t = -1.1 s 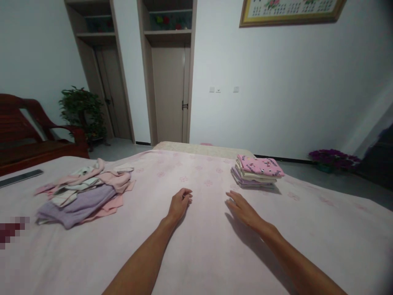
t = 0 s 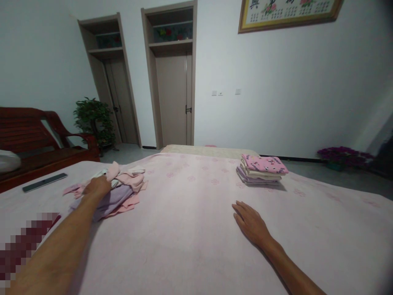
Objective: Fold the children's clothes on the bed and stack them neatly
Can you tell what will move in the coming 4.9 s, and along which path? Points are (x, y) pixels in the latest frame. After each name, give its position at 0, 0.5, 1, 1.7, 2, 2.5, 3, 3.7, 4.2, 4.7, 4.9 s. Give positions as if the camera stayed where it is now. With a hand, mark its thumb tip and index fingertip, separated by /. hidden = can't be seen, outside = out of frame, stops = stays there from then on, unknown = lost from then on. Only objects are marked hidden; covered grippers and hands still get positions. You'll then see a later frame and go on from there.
white shirt with pink sleeves: (111, 175) (148, 180) (186, 205) (181, 207) (220, 234) (207, 228) (230, 237) (196, 224) (196, 213) (209, 192) (222, 229)
left hand: (111, 179)/(108, 183) (188, 189)/(188, 190) (185, 197)/(186, 198) (207, 204)/(206, 207) (231, 229)/(232, 227) (205, 199)/(205, 195) (225, 261)/(229, 251) (182, 196)/(178, 195) (171, 188)/(166, 186) unknown
right hand: (237, 215)/(233, 207) (239, 214)/(235, 208) (238, 215)/(234, 208) (229, 232)/(224, 232) (244, 208)/(240, 194) (248, 242)/(234, 228) (256, 194)/(251, 193) (242, 237)/(232, 225) (245, 207)/(245, 209) (308, 165)/(300, 168) (276, 172)/(278, 177)

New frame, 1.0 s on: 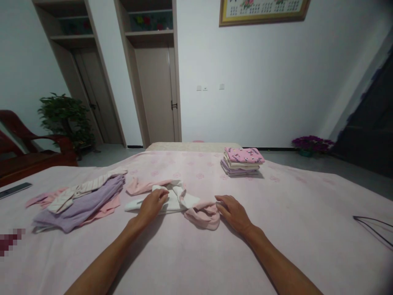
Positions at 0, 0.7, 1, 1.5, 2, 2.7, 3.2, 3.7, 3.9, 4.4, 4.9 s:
white shirt with pink sleeves: (173, 201) (168, 204) (204, 225) (193, 221) (213, 226) (181, 219) (180, 208) (185, 186) (201, 220) (201, 225) (205, 230)
left hand: (167, 194)/(169, 194) (190, 198)/(189, 200) (208, 219)/(210, 217) (186, 193)/(186, 189) (202, 250)/(208, 240) (162, 193)/(159, 192) (149, 186)/(145, 185) unknown
right hand: (219, 205)/(216, 199) (210, 222)/(204, 223) (223, 198)/(221, 185) (224, 229)/(213, 218) (233, 184)/(230, 183) (221, 225)/(213, 215) (224, 197)/(225, 198) (271, 151)/(266, 155) (249, 161)/(251, 165) (233, 179)/(234, 182) (251, 189)/(252, 191)

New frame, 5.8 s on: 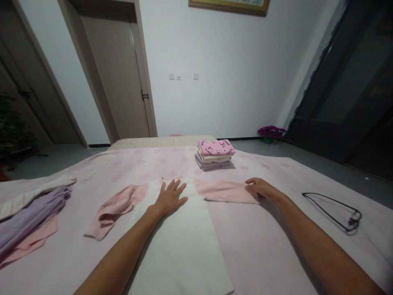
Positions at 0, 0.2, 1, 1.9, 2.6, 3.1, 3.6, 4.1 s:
white shirt with pink sleeves: (181, 238) (182, 238) (186, 231) (179, 235) (179, 235) (176, 231) (173, 233) (168, 237)
left hand: (186, 198)/(185, 185) (186, 197)/(185, 185) (183, 175)/(182, 174) (207, 195)/(204, 183) (164, 194)/(169, 189) (93, 208)/(91, 211) (81, 208)/(83, 205) (131, 204)/(136, 193)
right hand: (245, 188)/(245, 185) (251, 190)/(249, 186) (250, 186)/(249, 179) (227, 195)/(229, 186) (206, 195)/(208, 186) (206, 195)/(208, 186) unknown

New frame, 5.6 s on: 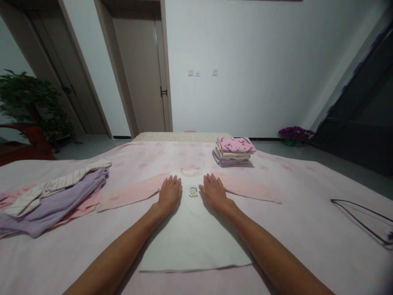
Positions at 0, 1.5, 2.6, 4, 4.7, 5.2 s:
left hand: (179, 187)/(179, 181) (179, 265)/(187, 231) (177, 276)/(186, 234) (179, 193)/(176, 181) (111, 194)/(110, 194) (128, 177)/(125, 180)
right hand: (201, 186)/(205, 178) (209, 231)/(211, 210) (187, 188)/(189, 177) (205, 181)/(208, 173) (207, 181)/(208, 175) (208, 183)/(205, 176)

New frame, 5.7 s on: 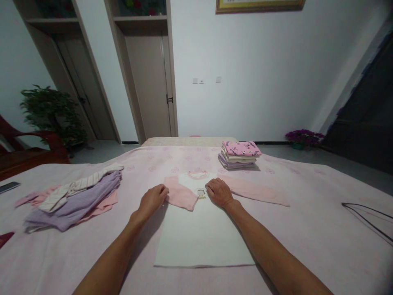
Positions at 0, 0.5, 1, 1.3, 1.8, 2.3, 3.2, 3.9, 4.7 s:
white shirt with pink sleeves: (202, 219) (202, 220) (210, 221) (214, 220) (214, 220) (211, 216) stops
left hand: (168, 190)/(168, 196) (165, 229)/(160, 230) (175, 234)/(180, 228) (192, 225)/(194, 227) (191, 213)/(192, 200) (184, 180)/(184, 175) (185, 213)/(182, 220) (194, 254)/(194, 259) (186, 181)/(186, 175)
right hand: (208, 188)/(207, 190) (195, 190)/(196, 191) (208, 160)/(209, 162) (217, 156)/(217, 157) (211, 175)/(208, 175) (198, 226)/(196, 227) (201, 220)/(199, 221) (198, 225)/(197, 225) (195, 230)/(194, 230)

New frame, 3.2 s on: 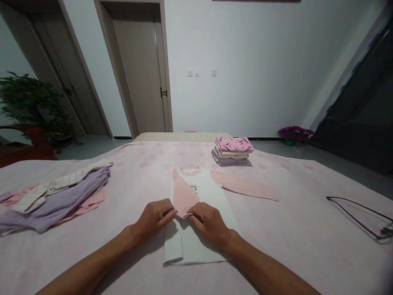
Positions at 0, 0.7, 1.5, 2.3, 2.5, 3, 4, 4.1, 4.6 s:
left hand: (175, 210)/(171, 218) (182, 252)/(182, 256) (178, 177)/(179, 171) (189, 183)/(184, 175) (188, 183)/(183, 175) (190, 188)/(186, 180) (200, 235)/(202, 210) (201, 234)/(202, 211) (200, 202)/(202, 198)
right hand: (191, 217)/(189, 218) (188, 222)/(186, 222) (184, 227)/(184, 228) (182, 239)/(182, 239) (184, 248)/(187, 246) (189, 256)/(191, 255) (260, 181)/(262, 175) (266, 185)/(271, 180) (258, 181)/(261, 175)

